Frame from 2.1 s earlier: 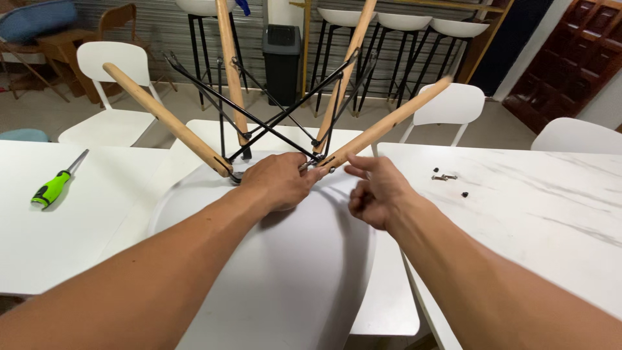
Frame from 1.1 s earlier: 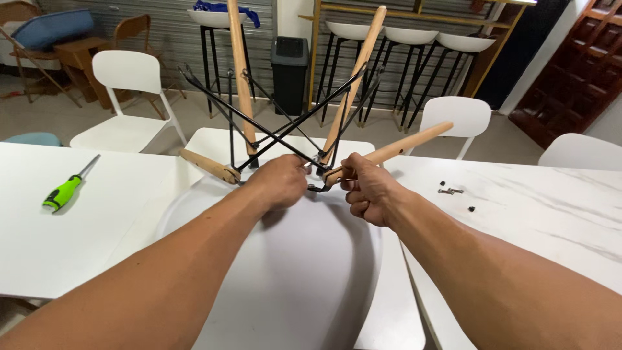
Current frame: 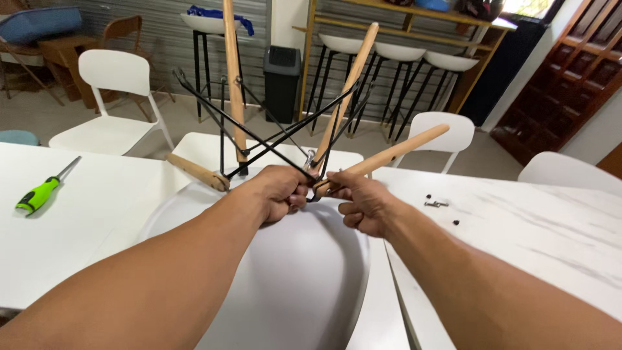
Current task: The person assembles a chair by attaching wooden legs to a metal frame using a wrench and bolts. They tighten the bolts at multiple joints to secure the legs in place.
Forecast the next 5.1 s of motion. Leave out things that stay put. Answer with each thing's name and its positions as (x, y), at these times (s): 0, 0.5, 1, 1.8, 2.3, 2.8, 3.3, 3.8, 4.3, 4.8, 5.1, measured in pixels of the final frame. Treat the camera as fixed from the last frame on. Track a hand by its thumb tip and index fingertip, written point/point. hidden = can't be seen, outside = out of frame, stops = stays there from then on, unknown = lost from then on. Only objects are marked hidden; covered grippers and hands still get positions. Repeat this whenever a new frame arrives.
wooden chair leg: (385, 157) (385, 156) (383, 156) (390, 138) (389, 139) (389, 139) (391, 138) (391, 140) (363, 175) (354, 184) (354, 184)
small silver wrench: (309, 160) (313, 161) (311, 161) (308, 162) (308, 164) (308, 164) (310, 163) (308, 160) (292, 187) (294, 195) (316, 206)
metal allen key: hidden hidden hidden (343, 167) (342, 167) (342, 167) (344, 166) (344, 168) (360, 181) (379, 196) (393, 206)
left hand: (317, 171)/(313, 178) (314, 166)/(317, 175) (315, 173)/(319, 175) (320, 167)/(312, 180) (317, 165)/(314, 179) (320, 170)/(315, 178) (317, 166)/(312, 179) (318, 169)/(313, 180) (306, 193)/(309, 195) (313, 204)/(309, 199) (335, 218)/(331, 215)
right hand: (331, 172)/(331, 189) (335, 170)/(339, 185) (333, 169)/(334, 184) (334, 170)/(336, 184) (333, 171)/(335, 187) (332, 169)/(337, 185) (332, 169)/(335, 188) (333, 170)/(335, 189) (334, 173)/(330, 192) (357, 190)/(346, 203) (370, 216)/(364, 215)

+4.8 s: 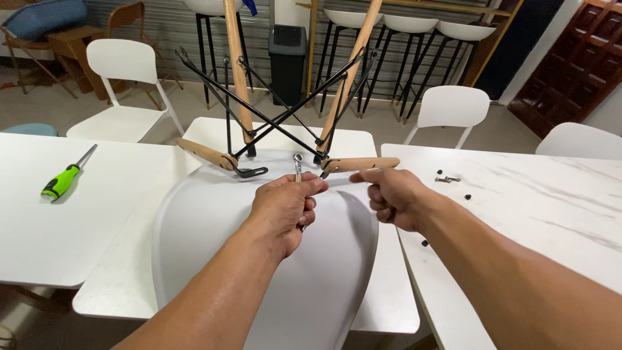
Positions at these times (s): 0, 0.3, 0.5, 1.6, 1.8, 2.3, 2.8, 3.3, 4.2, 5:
small silver wrench: (298, 175) (320, 185) (332, 192) (343, 189) (348, 187) (360, 184) (356, 193) (362, 189) (301, 145) (296, 147)
metal allen key: (385, 174) (400, 184) (398, 191) (384, 203) (387, 201) (420, 182) (452, 203) (475, 218) hidden hidden
small silver nut: hidden hidden hidden (374, 197) (379, 188) (411, 159) (479, 230) hidden hidden (460, 228)
left hand: (318, 183)/(314, 179) (340, 197)/(336, 194) (353, 205)/(348, 203) (357, 200)/(356, 202) (363, 198)/(361, 198) (371, 185)/(372, 182) (365, 196)/(366, 196) (370, 201)/(372, 197) (315, 145)/(317, 159) (314, 149)/(316, 163)
right hand: (362, 169)/(351, 183) (376, 195)/(370, 194) (383, 195)/(369, 196) (362, 207)/(361, 206) (368, 201)/(367, 202) (399, 177)/(394, 175) (477, 235)/(479, 235) (462, 214)/(459, 217) (333, 153)/(330, 167) (332, 159)/(332, 174)

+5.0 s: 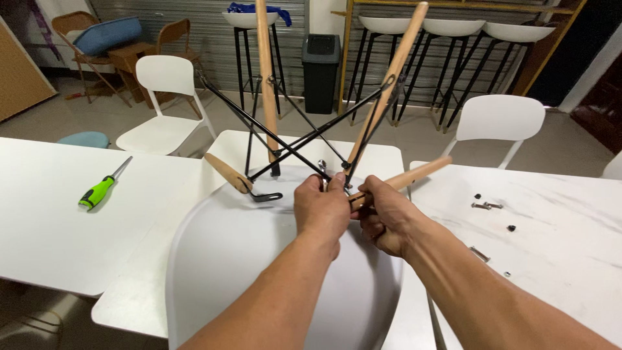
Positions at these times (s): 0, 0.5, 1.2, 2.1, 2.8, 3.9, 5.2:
wooden chair leg: (399, 182) (400, 178) (402, 177) (390, 189) (384, 187) stops
small silver wrench: (322, 172) (326, 170) (329, 174) (329, 172) (328, 171) (305, 193) (548, 260)
metal allen key: hidden hidden hidden hidden hidden (472, 214) outside
silver bolt: hidden hidden hidden hidden (364, 207) (438, 192) (614, 313)
black metal cross brace: (291, 151) (293, 147) (294, 152) (296, 157) (298, 155) (308, 180) (296, 189)
left hand: (340, 175)/(343, 189) (346, 172)/(339, 195) (348, 176)/(346, 194) (351, 180)/(345, 191) (350, 179)/(346, 190) (323, 205)/(327, 208) (530, 274)/(530, 264)
right hand: (361, 183)/(360, 199) (365, 184)/(361, 200) (365, 181)/(362, 200) (369, 186)/(364, 211) (365, 213)/(366, 220) (453, 203)/(437, 212) outside/(613, 326)

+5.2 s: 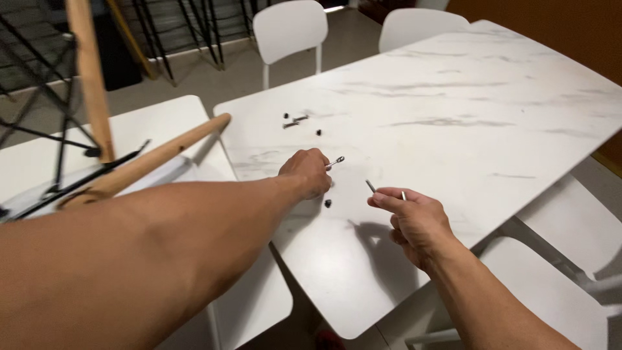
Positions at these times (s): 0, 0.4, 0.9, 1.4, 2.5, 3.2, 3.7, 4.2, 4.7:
small silver wrench: (333, 163) (341, 169) (277, 166) (192, 184) (148, 192) (177, 184) (122, 227) outside outside
metal allen key: (403, 196) (410, 197) (383, 171) (293, 170) (259, 179) (297, 173) (340, 180) hidden hidden
silver bolt: (371, 188) (379, 188) (326, 180) (89, 264) outside (203, 213) (305, 190) hidden hidden
small silver nut: hidden hidden (304, 175) (229, 194) hidden hidden hidden hidden hidden
black metal cross brace: (58, 192) (58, 192) (58, 192) (58, 192) (58, 192) (58, 192) (58, 192) (58, 192) outside
left hand: (325, 183)/(325, 174) (335, 189)/(329, 185) (297, 173)/(301, 182) (225, 193)/(234, 196) (193, 201)/(194, 203) (215, 194)/(219, 200) (140, 248)/(164, 233) (5, 283)/(38, 281) outside
right hand: (377, 200)/(375, 197) (384, 201)/(382, 199) (350, 178)/(350, 176) (252, 193)/(265, 187) (211, 187)/(242, 211) (268, 181)/(278, 194) (324, 194)/(334, 190) (261, 174)/(272, 178) (93, 165)/(104, 181)

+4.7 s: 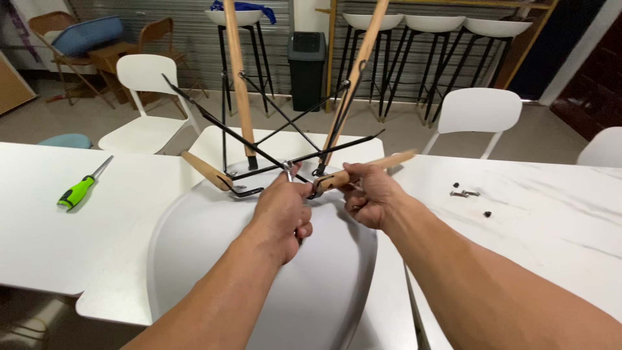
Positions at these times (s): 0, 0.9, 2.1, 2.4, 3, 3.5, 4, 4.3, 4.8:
wooden chair leg: (365, 169) (414, 114) (366, 153) (371, 151) (487, 63) (534, 82) (442, 124) (427, 160) (436, 265)
small silver wrench: (290, 177) (296, 185) (301, 184) (313, 178) (308, 184) (304, 190) (288, 193) (288, 203) (318, 222)
black metal cross brace: (282, 166) (280, 171) (282, 171) (282, 173) (287, 173) (277, 182) stops
left hand: (303, 186)/(302, 169) (297, 211)/(291, 169) (304, 205)/(294, 169) (314, 201)/(301, 167) (324, 198)/(308, 165) (309, 205)/(318, 203) (301, 204)/(303, 196) (308, 212)/(306, 210) (336, 235)/(335, 234)
right hand: (345, 161)/(346, 174) (356, 156)/(358, 152) (358, 147)/(350, 163) (363, 147)/(357, 160) (490, 40)/(469, 54) (521, 81)/(480, 99) (421, 150)/(413, 157) (397, 190)/(398, 190) (419, 262)/(431, 271)

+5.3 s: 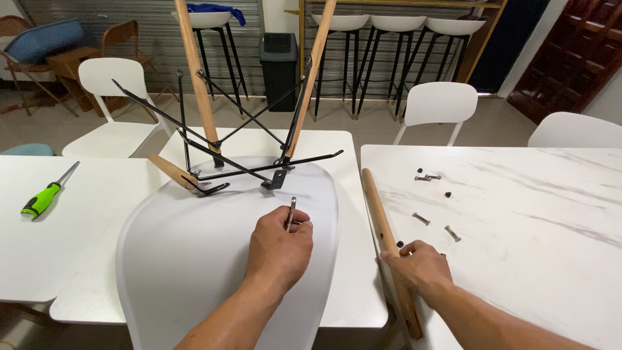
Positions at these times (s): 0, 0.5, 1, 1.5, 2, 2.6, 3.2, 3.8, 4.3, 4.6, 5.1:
wooden chair leg: (390, 250) (396, 237) (389, 243) stops
small silver wrench: (291, 214) (297, 213) (299, 214) (243, 198) (196, 184) (199, 149) (211, 147) (211, 149) (220, 148) (229, 160) (213, 170)
metal allen key: hidden hidden hidden (347, 198) (334, 158) (313, 99) (331, 162) (312, 184) (315, 191) (317, 195) (329, 207)
black metal cross brace: (249, 171) (249, 171) (249, 171) (249, 171) (249, 171) (228, 143) (231, 142) (232, 146) (238, 148) (247, 163) (250, 166)
left hand: (306, 223)/(307, 225) (313, 224)/(314, 225) (312, 227)/(314, 228) (266, 201)/(270, 204) (221, 191)/(224, 185) (227, 149)/(219, 149) (240, 143)/(236, 153) (242, 146)/(231, 154) (251, 149)/(237, 156) (259, 168)/(244, 171) (242, 176)/(233, 171)
right hand: (384, 260)/(404, 260) (388, 245)/(408, 253) (428, 238)/(425, 249) (341, 200)/(333, 191) (317, 175)/(322, 184) (291, 73)/(288, 83) (319, 148)/(310, 152) (283, 154)/(283, 162) (283, 155)/(284, 164) (285, 161)/(290, 171) (321, 193)/(311, 194)

